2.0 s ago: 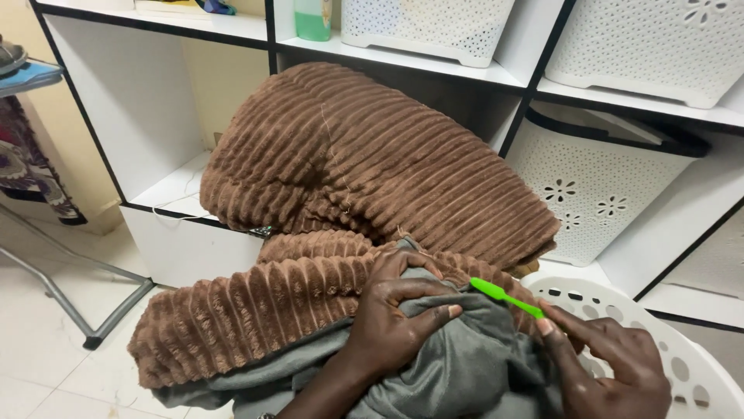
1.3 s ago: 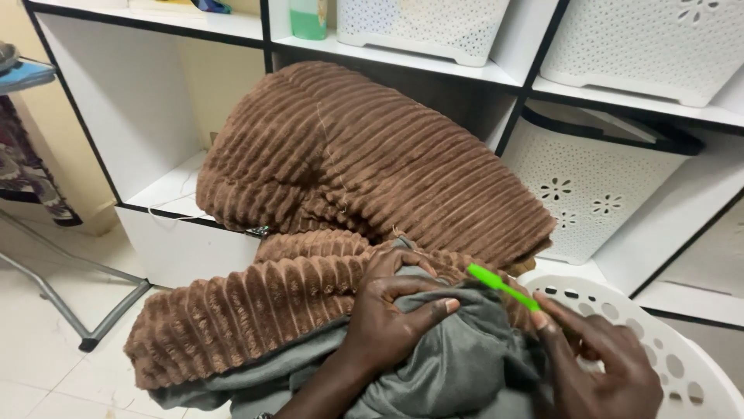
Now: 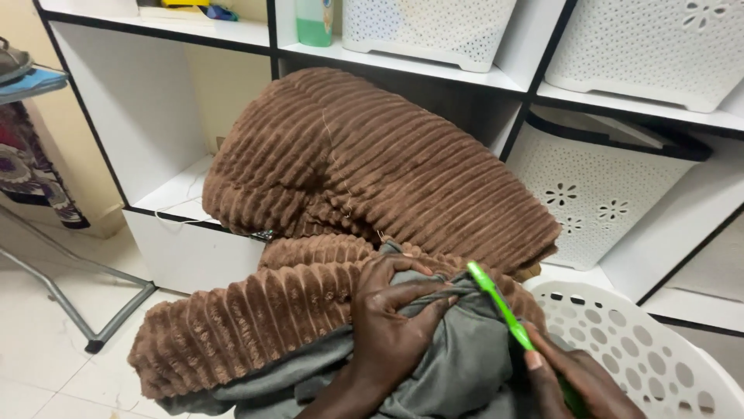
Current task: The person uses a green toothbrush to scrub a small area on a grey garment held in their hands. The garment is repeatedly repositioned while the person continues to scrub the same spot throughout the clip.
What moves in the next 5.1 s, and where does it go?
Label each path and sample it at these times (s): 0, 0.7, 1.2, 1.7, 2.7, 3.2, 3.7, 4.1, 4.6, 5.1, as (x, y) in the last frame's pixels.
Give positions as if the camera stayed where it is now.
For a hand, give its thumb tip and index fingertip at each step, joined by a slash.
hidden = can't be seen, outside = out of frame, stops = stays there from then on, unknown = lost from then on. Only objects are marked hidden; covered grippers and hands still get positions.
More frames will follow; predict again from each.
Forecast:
green toothbrush: (511, 320) (485, 334) (481, 333) (477, 334) (503, 320) (517, 311) (531, 306) (497, 278) (491, 283) (496, 271)
grey garment with brown ribbed fleece side: (432, 349) (435, 348) (436, 348) (434, 349) (433, 347) (438, 342) (440, 319) (433, 314) (430, 317) (428, 320)
left hand: (452, 291)/(449, 281) (449, 290)/(446, 283) (450, 291)/(448, 282) (449, 288)/(447, 283) (448, 287)/(446, 278) (454, 289)/(450, 281) (467, 311)/(453, 258) (460, 315)/(439, 283) (450, 313)/(453, 278) (450, 318)/(449, 276)
right hand: (529, 360)/(523, 318) (509, 361)/(509, 329) (507, 361)/(503, 328) (504, 359)/(500, 328) (523, 362)/(509, 335) (534, 360)/(526, 329) (552, 337)/(535, 332) (480, 310)/(469, 287) (474, 319)/(469, 303) (484, 313)/(479, 310)

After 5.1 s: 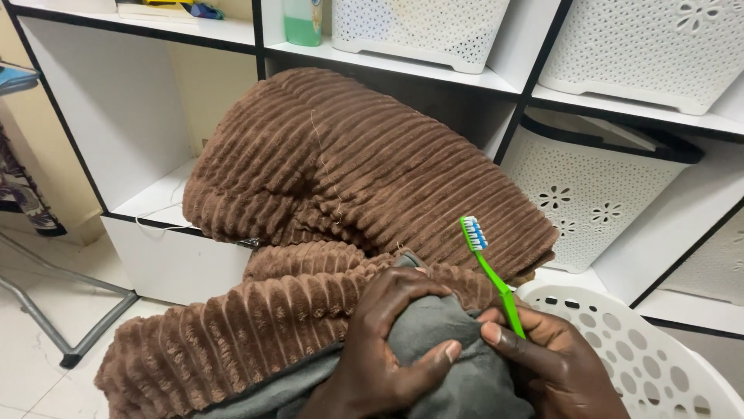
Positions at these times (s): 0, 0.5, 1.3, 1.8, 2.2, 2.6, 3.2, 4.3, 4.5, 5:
green toothbrush: (498, 283) (482, 284) (510, 280) (511, 288) (525, 323) (513, 338) (521, 357) (530, 325) (508, 331) (485, 320)
grey garment with brown ribbed fleece side: (425, 340) (427, 356) (433, 375) (431, 377) (432, 361) (432, 377) (432, 380) (432, 386) (439, 365) (430, 379)
left hand: (453, 343)/(450, 293) (468, 380)/(448, 346) (442, 343)/(456, 333) (445, 336)/(459, 332) (454, 359)/(457, 339) (435, 349)/(453, 327) (447, 346)/(449, 332) (449, 343)/(443, 338) (463, 371)/(442, 337) (452, 343)/(446, 312)
right hand: (485, 328)/(480, 326) (476, 335)/(471, 341) (478, 326)/(470, 322) (479, 328)/(466, 316) (556, 377)/(548, 346) (555, 393)/(543, 370) (545, 365)/(534, 346) (541, 331)/(531, 319) (513, 336)/(509, 323) (494, 321)/(494, 304)

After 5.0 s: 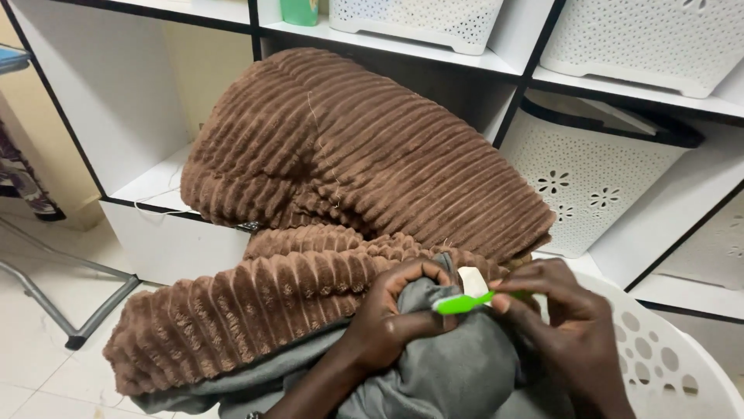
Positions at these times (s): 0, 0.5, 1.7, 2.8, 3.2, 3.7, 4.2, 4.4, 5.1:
green toothbrush: (486, 299) (504, 290) (508, 289) (487, 312) (497, 298) (509, 318) (522, 292) (534, 287) (563, 284)
grey garment with brown ribbed fleece side: (432, 355) (433, 356) (428, 356) (434, 355) (435, 355) (435, 358) (449, 350) (444, 331) (447, 351)
left hand: (454, 320)/(448, 292) (452, 318)/(448, 296) (457, 319)/(445, 298) (456, 319)/(455, 300) (455, 318)/(451, 307) (455, 320)/(469, 298) (448, 303)/(464, 270) (492, 325)/(465, 282) (468, 304)/(475, 280)
right hand: (495, 300)/(495, 284) (511, 300)/(514, 286) (512, 298)/(519, 289) (507, 310)/(516, 299) (514, 310)/(521, 292) (492, 329)/(487, 300) (497, 299)/(480, 291) (503, 297)/(481, 291) (518, 291)/(494, 290)

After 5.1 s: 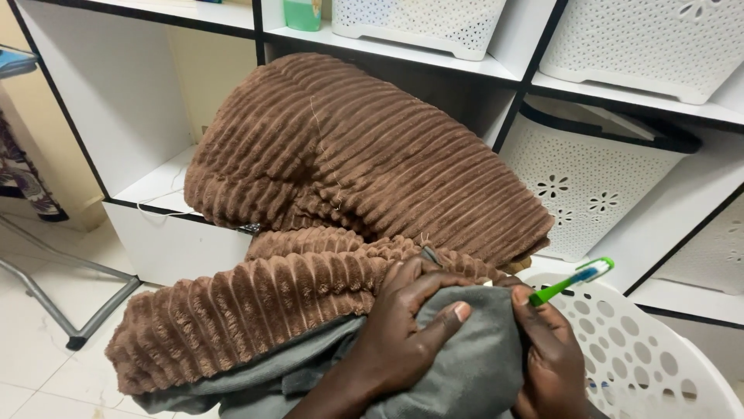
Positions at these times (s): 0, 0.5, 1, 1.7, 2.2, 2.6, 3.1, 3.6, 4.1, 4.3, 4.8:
green toothbrush: (559, 286) (539, 298) (500, 286) (509, 301) (520, 297) (512, 293) (515, 291) (502, 289) (506, 289) (513, 298) (522, 303)
left hand: (466, 305)/(473, 282) (465, 310)/(463, 278) (469, 313)/(459, 293) (465, 303)/(448, 286) (462, 302)/(439, 287) (462, 301)/(424, 299) (455, 301)/(424, 290) (449, 303)/(458, 276) (467, 307)/(463, 286) (467, 311)/(461, 295) (467, 305)/(452, 283)
right hand: (515, 293)/(492, 292) (531, 314)/(536, 288) (504, 312)/(493, 298) (529, 315)/(535, 291) (529, 310)/(536, 290) (520, 309)/(522, 291) (524, 305)/(525, 291) (494, 306)/(489, 292) (509, 305)/(498, 281) (518, 313)/(516, 288) (532, 323)/(545, 290)

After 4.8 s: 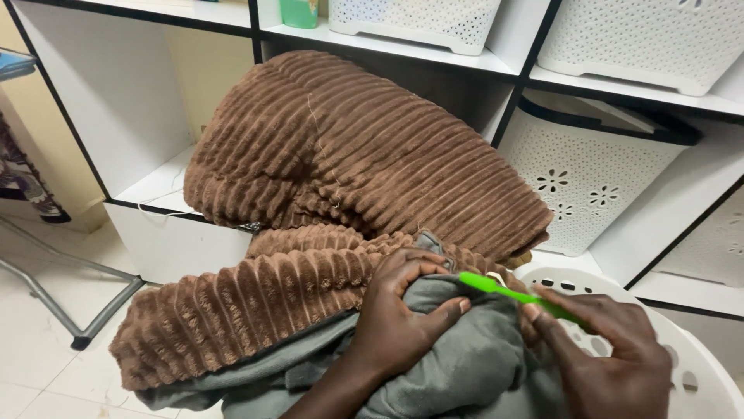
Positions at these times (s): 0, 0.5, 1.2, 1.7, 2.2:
green toothbrush: (518, 297) (498, 304) (506, 286) (518, 282) (512, 298)
left hand: (463, 299)/(449, 277) (474, 325)/(447, 282) (460, 301)/(441, 280) (458, 295)/(442, 277) (444, 303)/(456, 281)
right hand: (528, 316)/(541, 283) (519, 322)/(518, 290) (526, 310)/(528, 284) (536, 304)/(544, 277) (504, 315)/(503, 296)

